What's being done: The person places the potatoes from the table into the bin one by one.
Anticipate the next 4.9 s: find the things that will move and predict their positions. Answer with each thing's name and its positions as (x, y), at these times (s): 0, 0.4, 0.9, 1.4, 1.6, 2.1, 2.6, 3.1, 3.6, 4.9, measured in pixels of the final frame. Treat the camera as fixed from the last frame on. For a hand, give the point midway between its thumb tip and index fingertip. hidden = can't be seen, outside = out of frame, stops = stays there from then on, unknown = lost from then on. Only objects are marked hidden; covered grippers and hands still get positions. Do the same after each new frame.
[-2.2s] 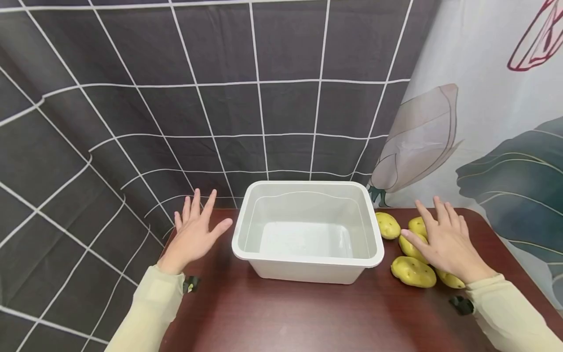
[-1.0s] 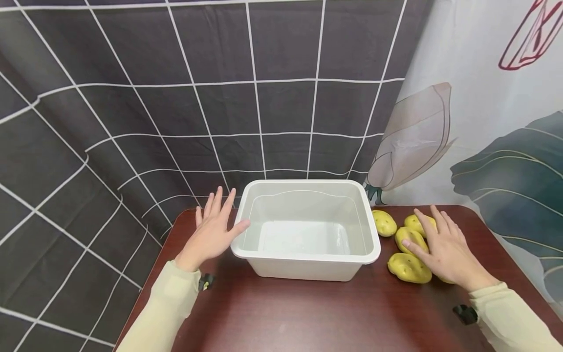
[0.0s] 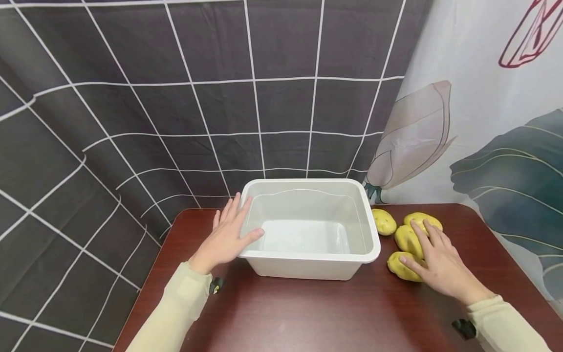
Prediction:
yellow potato: (408, 267) (408, 267) (408, 267) (408, 267) (408, 267) (408, 267) (407, 265) (408, 266) (408, 265) (408, 254)
right hand: (411, 240) (412, 247) (411, 254) (410, 258) (410, 260) (409, 264) (410, 266) (411, 267) (411, 268) (417, 255)

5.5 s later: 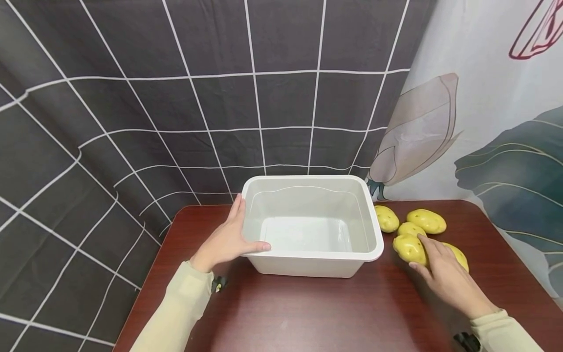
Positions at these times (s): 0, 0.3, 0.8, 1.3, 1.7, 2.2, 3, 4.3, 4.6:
yellow potato: (413, 250) (414, 249) (415, 247) (418, 241) (418, 239) (418, 236) (414, 229) (404, 220) (400, 219)
right hand: (421, 250) (423, 250) (423, 247) (426, 242) (426, 239) (426, 237) (420, 230) (410, 220) (406, 219)

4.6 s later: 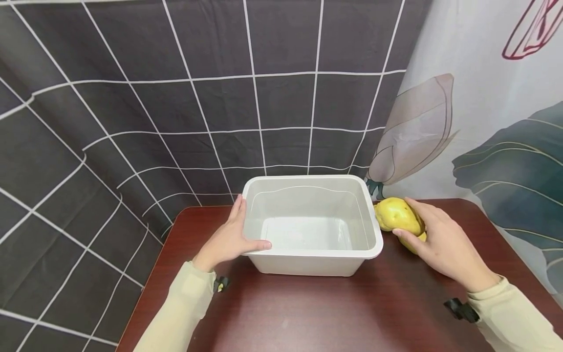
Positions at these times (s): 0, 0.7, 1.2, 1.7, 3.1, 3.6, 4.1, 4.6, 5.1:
yellow potato: (398, 217) (387, 215) (374, 215) (365, 217) (352, 229) (333, 225) stops
right hand: (405, 217) (391, 215) (379, 215) (370, 217) (355, 225) (359, 223) (369, 222) (389, 224) (399, 227)

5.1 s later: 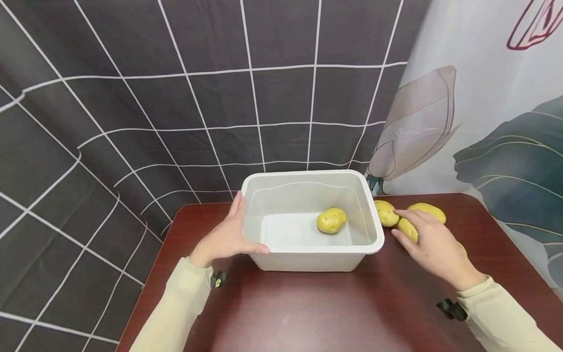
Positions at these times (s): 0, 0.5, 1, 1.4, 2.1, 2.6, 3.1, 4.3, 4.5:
right hand: (400, 224) (413, 227) (425, 231) (433, 235) (440, 238) (439, 239) (438, 239) (444, 244) (445, 245)

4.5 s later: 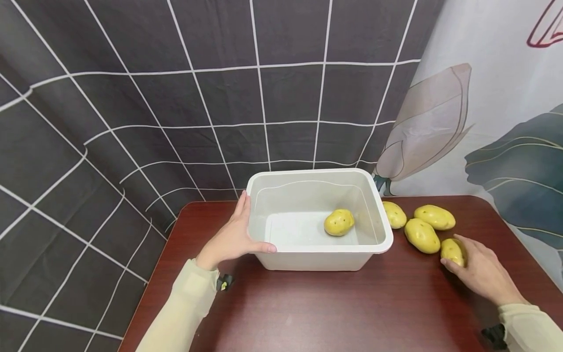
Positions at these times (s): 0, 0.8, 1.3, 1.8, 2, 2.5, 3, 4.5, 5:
yellow potato: (456, 255) (455, 256) (456, 254) (461, 255) (462, 254) (463, 251) (461, 247) (452, 237) (448, 234)
right hand: (454, 249) (454, 251) (454, 250) (460, 250) (461, 249) (463, 246) (460, 241) (450, 231) (448, 230)

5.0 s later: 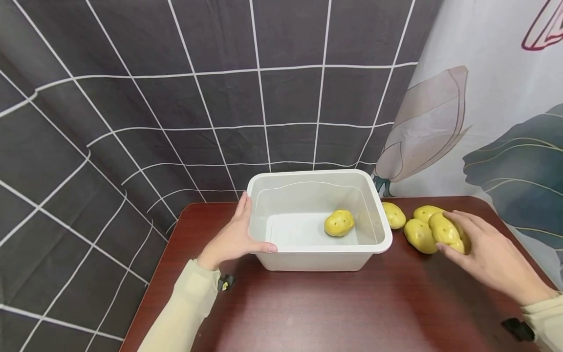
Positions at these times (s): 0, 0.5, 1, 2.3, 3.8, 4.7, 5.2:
yellow potato: (447, 234) (443, 231) (439, 229) (423, 223) (404, 216) (387, 218) (377, 219)
right hand: (447, 230) (442, 228) (438, 228) (421, 224) (403, 216) (384, 216) (374, 216)

